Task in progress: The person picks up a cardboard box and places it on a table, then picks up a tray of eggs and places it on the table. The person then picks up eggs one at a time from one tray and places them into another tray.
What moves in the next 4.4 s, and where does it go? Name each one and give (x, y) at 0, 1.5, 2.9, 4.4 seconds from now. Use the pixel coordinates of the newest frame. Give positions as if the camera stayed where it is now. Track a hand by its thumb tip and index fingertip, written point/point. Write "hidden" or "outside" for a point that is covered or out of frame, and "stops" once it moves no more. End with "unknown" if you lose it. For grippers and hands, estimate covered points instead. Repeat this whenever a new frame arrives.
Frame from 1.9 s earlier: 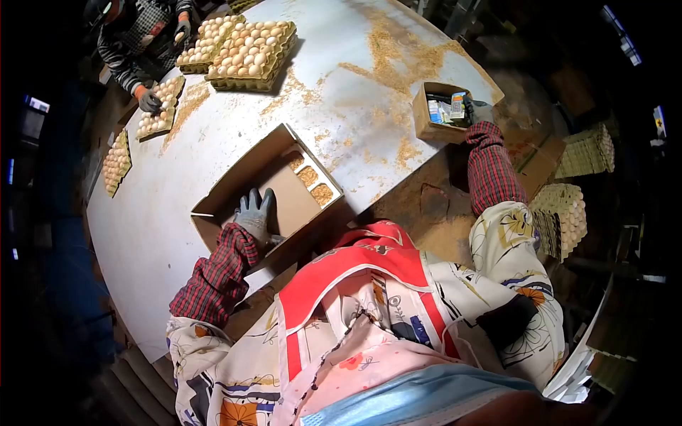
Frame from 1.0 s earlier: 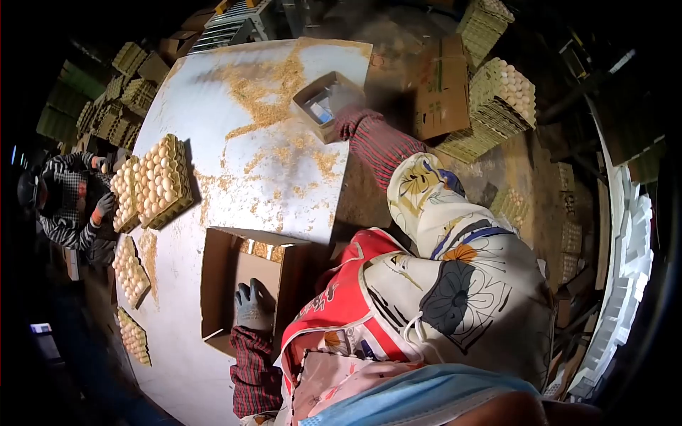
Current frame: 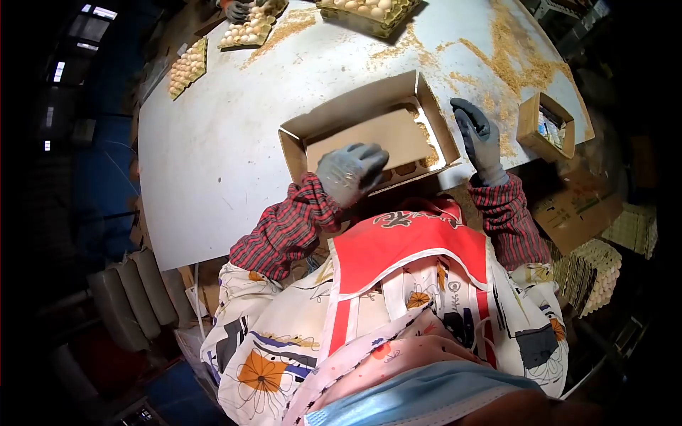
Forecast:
green and brown cardboard box: (368, 138) (367, 148) (495, 19) (507, 12)
flat cardboard divider sheet: (368, 144) (379, 157) hidden hidden
left hand: (377, 174)/(384, 157) (341, 224)/(314, 167) (565, 38)/(553, 30) (615, 256)/(614, 261)
right hand: (458, 115)/(454, 103) (445, 187)/(438, 126) (509, 273)/(520, 280) (602, 303)/(599, 301)

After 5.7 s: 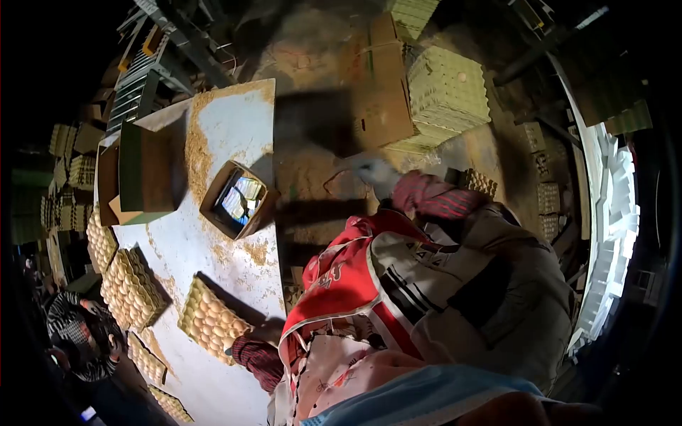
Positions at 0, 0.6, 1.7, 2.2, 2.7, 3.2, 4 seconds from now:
tray of brown eggs: (213, 319) (194, 323) stops
light brown egg: hidden hidden (305, 194) (223, 323) (160, 314) hidden hidden
left hand: (223, 333)/(212, 319) (216, 281)/(214, 271) (309, 201)/(295, 195) (222, 319)/(217, 324) (161, 311)/(160, 315) (249, 222)/(243, 218) (237, 52)/(246, 52)
right hand: (355, 173)/(352, 167) (453, 75)/(464, 77) (318, 192)/(288, 183) (271, 190)/(258, 177) (288, 150)/(279, 142) (250, 144)/(250, 142) (379, 71)/(386, 74)

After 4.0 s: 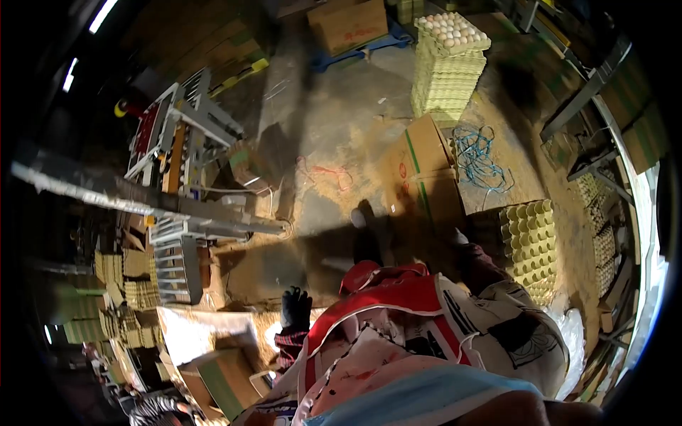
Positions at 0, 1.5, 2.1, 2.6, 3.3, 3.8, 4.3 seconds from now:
tray of white and brown eggs: (452, 32) (453, 33) (453, 29) (454, 19) (392, 128) (404, 270) (372, 401)
left hand: (282, 294)/(291, 288) (419, 16)/(426, 21) (444, 24)/(446, 33) (440, 14)/(444, 23) (436, 95)/(436, 108) (458, 239)/(453, 249) (404, 418)/(401, 415)
right hand: (439, 237)/(446, 230) (463, 49)/(464, 65) (464, 38)/(465, 53) (454, 24)/(461, 38) (346, 136)/(351, 149) (347, 277)/(355, 271) (332, 387)/(344, 383)

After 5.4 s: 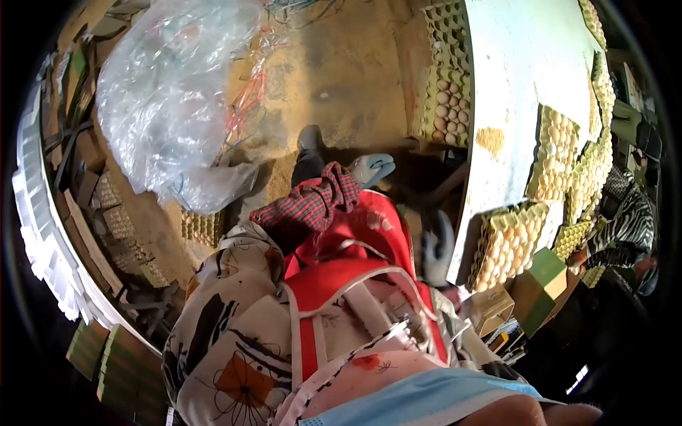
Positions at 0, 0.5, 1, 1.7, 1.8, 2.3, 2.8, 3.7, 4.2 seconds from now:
stack of egg trays with broken yolks: (445, 32) (445, 32) (445, 32) (455, 29) (445, 24) outside outside outside outside
left hand: (391, 167)/(392, 160) (423, 50)/(419, 58) (392, 78)/(390, 83) (364, 74)/(364, 79) (353, 72)/(354, 76) (282, 37)/(285, 41) outside outside (449, 66)/(450, 68)
right hand: (436, 232)/(449, 215) (425, 171)/(423, 166) (429, 117)/(431, 118) (439, 64)/(447, 69) (438, 55)/(448, 61) (333, 14)/outside outside (366, 97)/(370, 100) (415, 143)/(417, 147)

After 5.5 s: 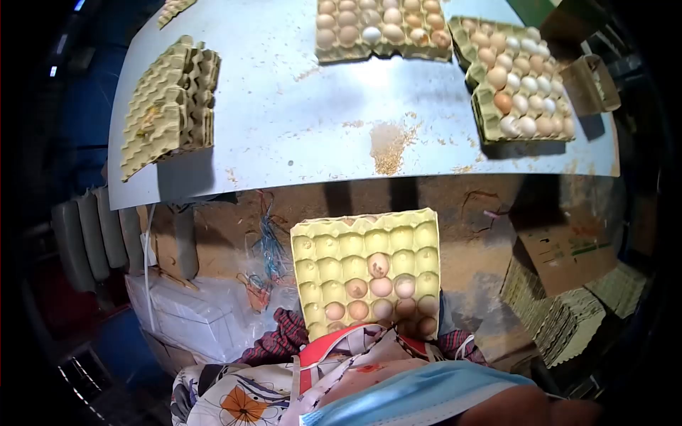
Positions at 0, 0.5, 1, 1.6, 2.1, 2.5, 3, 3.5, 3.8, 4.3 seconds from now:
tray of brown eggs: (382, 23) (382, 23) (382, 23) (382, 23) (382, 23) (382, 23) outside outside stops
partly filled yellow egg tray: (368, 277) (377, 192) (282, 80) (236, 67) (236, 67) (248, 67) (246, 53) (249, 64) stops
full tray of brown eggs: (362, 281) (368, 190) (299, 104) hidden hidden hidden hidden hidden hidden hidden
pale egg: hidden hidden hidden hidden hidden hidden hidden outside (499, 9) (507, 30)
left hand: (317, 255)/(323, 248) (290, 203)/(305, 189) (207, 92)/(227, 82) (184, 141)/(200, 129) (241, 115)/(219, 85) (246, 128)/(226, 94) (273, 42)/(262, 8) (364, 33)/(360, 12) (357, 43)/(351, 26) (448, 52)/(434, 41)
right hand: (444, 259)/(431, 250) (496, 214)/(458, 199) (354, 72)/(330, 72) (341, 68)/(349, 44) (338, 60)/(340, 30) (367, 20)/(373, 4) outside outside (492, 6)/(496, 9) (549, 43)/(550, 45)

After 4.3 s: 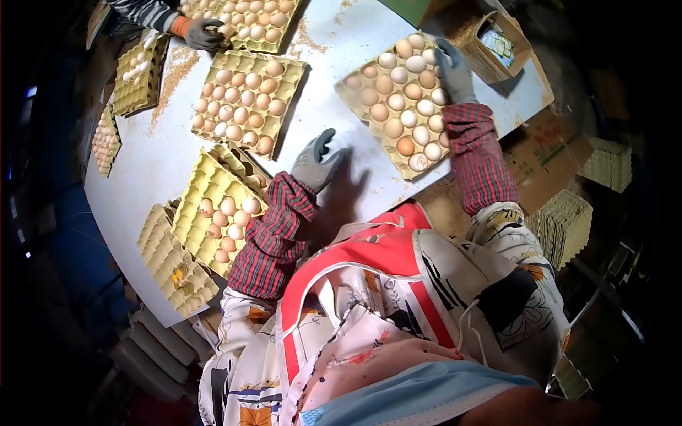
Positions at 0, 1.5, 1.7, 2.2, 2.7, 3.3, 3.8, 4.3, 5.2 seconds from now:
tray of white and brown eggs: (403, 103) (280, 81) (176, 90) (161, 126) (148, 171) (162, 171) stops
partly filled yellow egg tray: (220, 211) (220, 211) (220, 211) (220, 211) (220, 211) (212, 222) (355, 138) (352, 146) (352, 146)
left hand: (343, 152)/(329, 132) (177, 180)/(183, 151) (173, 262)/(170, 238) (227, 315)/(223, 302) (217, 277)/(214, 269) (199, 273)/(202, 261) (332, 180)/(321, 164) (302, 255)/(295, 244) (368, 204)/(361, 186)
right hand: (433, 52)/(435, 46) (329, 75)/(312, 79) (200, 81)/(198, 85) (170, 127)/(168, 123) (152, 171)/(168, 162) (240, 205)/(245, 193) (403, 125)/(402, 128) (403, 163)/(403, 142) (401, 147)/(403, 124)

